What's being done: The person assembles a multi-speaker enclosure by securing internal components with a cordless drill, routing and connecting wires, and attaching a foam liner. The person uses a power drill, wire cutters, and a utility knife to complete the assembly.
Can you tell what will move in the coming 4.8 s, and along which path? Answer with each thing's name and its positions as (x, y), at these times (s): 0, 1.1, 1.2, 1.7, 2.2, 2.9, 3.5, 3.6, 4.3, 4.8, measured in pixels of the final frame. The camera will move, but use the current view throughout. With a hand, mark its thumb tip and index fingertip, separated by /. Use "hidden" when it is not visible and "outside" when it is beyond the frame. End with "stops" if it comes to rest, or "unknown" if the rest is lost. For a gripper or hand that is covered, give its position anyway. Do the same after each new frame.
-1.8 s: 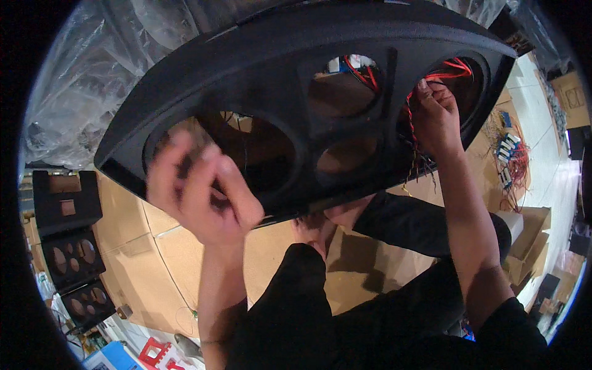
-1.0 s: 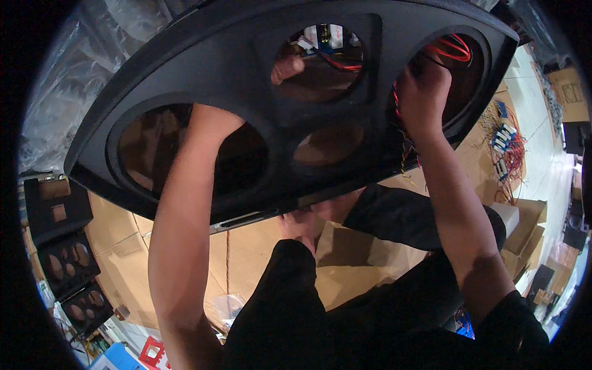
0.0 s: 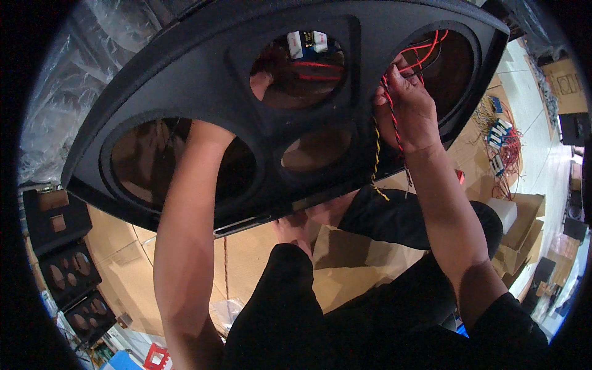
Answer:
red and black twisted wire: (391, 111) (393, 108) (394, 108) (393, 108) (394, 98) (387, 97) stops
bunch of loose red and black leads: (418, 55) (418, 50) (418, 50) (309, 59) (320, 64) (317, 48) (312, 46) (316, 46) (308, 32) (293, 40)
left hand: (267, 71)/(262, 49) (266, 69)/(278, 51) (266, 65)/(279, 47) (266, 76)/(285, 62) (254, 64)/(264, 49) (259, 76)/(265, 55) (256, 75)/(261, 61) (259, 73)/(264, 59) (254, 74)/(263, 56) (252, 72)/(261, 52)
right hand: (397, 68)/(388, 56) (383, 62)/(382, 52) (380, 60)/(379, 51) (359, 65)/(356, 59) (400, 53)/(390, 51) (344, 65)/(333, 44) (335, 48)/(319, 31) (365, 51)/(350, 35) (330, 47)/(325, 41) (315, 33)/(314, 33)

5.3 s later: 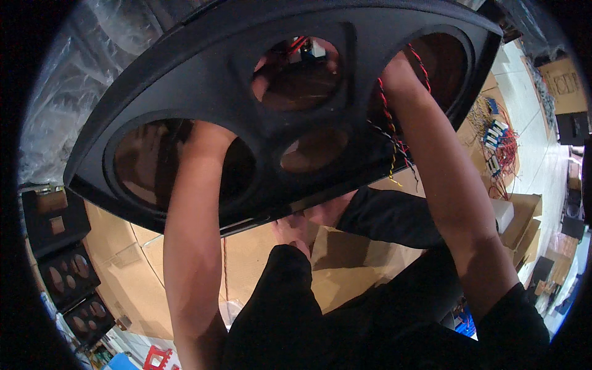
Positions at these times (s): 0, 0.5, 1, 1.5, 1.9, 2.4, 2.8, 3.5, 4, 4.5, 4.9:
red and black twisted wire: (384, 100) (388, 90) (402, 95) (375, 98) (329, 41) (233, 104) (211, 134) (257, 173) stops
left hand: (252, 79)/(262, 55) (254, 77)/(266, 58) (261, 72)/(273, 61) (274, 76)/(272, 58) (318, 68)/(315, 51) (207, 82)/(210, 66) (162, 92)/(169, 85) (271, 192)/(275, 191) (124, 213)/(116, 198) (103, 150)/(78, 132) (104, 153)/(78, 137)
right hand: (340, 40)/(337, 47) (393, 94)/(381, 82) (423, 130)/(420, 120) (395, 111)/(386, 95) (381, 75)/(371, 59) (389, 93)/(382, 77) (412, 153)/(408, 134) (394, 209)/(392, 197) (367, 239)/(359, 230) (361, 227)/(363, 223) (361, 226)/(362, 223)

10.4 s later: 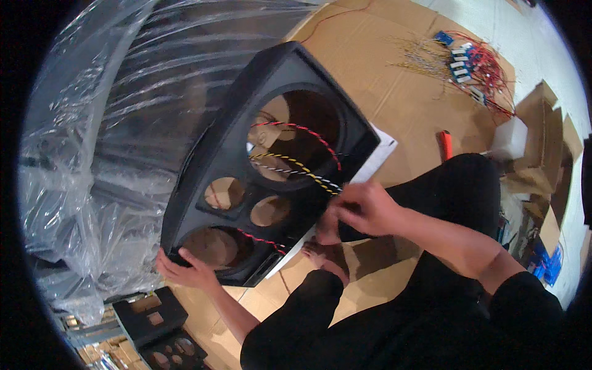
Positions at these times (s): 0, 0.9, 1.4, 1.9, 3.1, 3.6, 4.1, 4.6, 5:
yellow and black twisted wire: (305, 170) (319, 204) (323, 198) (325, 195) (325, 197) (327, 198) (323, 169) (311, 133) (293, 135)
left hand: (179, 249)/(160, 248) (304, 234)/(318, 222) (327, 230)/(329, 231) (327, 229)/(326, 235) (323, 232)/(324, 231) (323, 231)/(324, 231) (309, 226)/(307, 218) (245, 235)/(240, 229) (250, 232)/(244, 224)
right hand: (339, 213)/(337, 208) (325, 238)/(321, 244) (347, 254)/(346, 236) (350, 244)/(344, 237) (353, 259)/(352, 249) (342, 244)/(339, 246) (322, 220)/(326, 220) (317, 159)/(322, 154) (318, 166)/(319, 159)

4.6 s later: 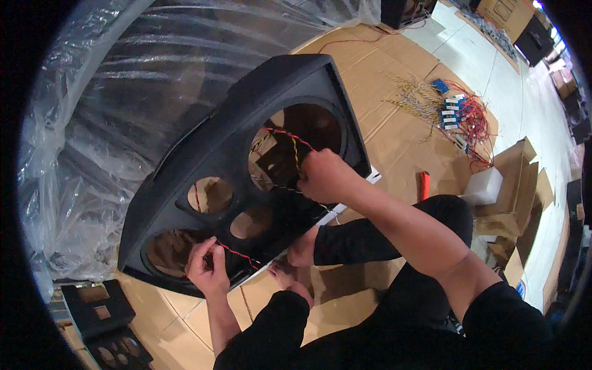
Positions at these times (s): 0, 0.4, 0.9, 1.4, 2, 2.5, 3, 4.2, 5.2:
yellow and black twisted wire: (296, 153) (275, 150) (277, 146) (281, 139) (280, 141) (283, 140) (287, 133) (288, 135) (283, 136)
right hand: (306, 180)/(310, 175) (303, 187)/(304, 179) (270, 178)/(268, 169) (253, 174)/(251, 175) (254, 172)/(251, 180) (258, 172)/(254, 179) (269, 174)/(265, 175) (266, 175)/(262, 177) (255, 169)/(258, 171)

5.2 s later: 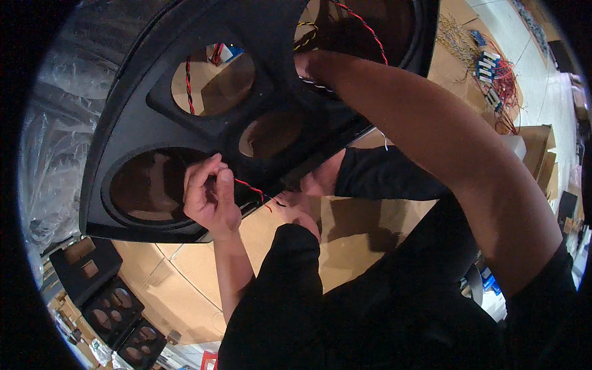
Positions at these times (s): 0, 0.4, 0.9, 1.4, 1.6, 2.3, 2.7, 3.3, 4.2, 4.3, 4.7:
yellow and black twisted wire: (307, 35) (311, 35) (308, 37) (306, 39) (306, 43) (299, 37) (279, 129) (266, 139) (275, 144) (274, 145) (277, 140)
right hand: (267, 70)/(267, 75) (264, 72)/(267, 76) (268, 77)/(265, 80) (265, 67)/(264, 68) (261, 70)/(260, 77) (278, 63)/(274, 71) (266, 68)/(257, 77) (276, 83)/(275, 84) (263, 71)/(257, 85) (261, 73)/(255, 87) (282, 71)/(284, 73)

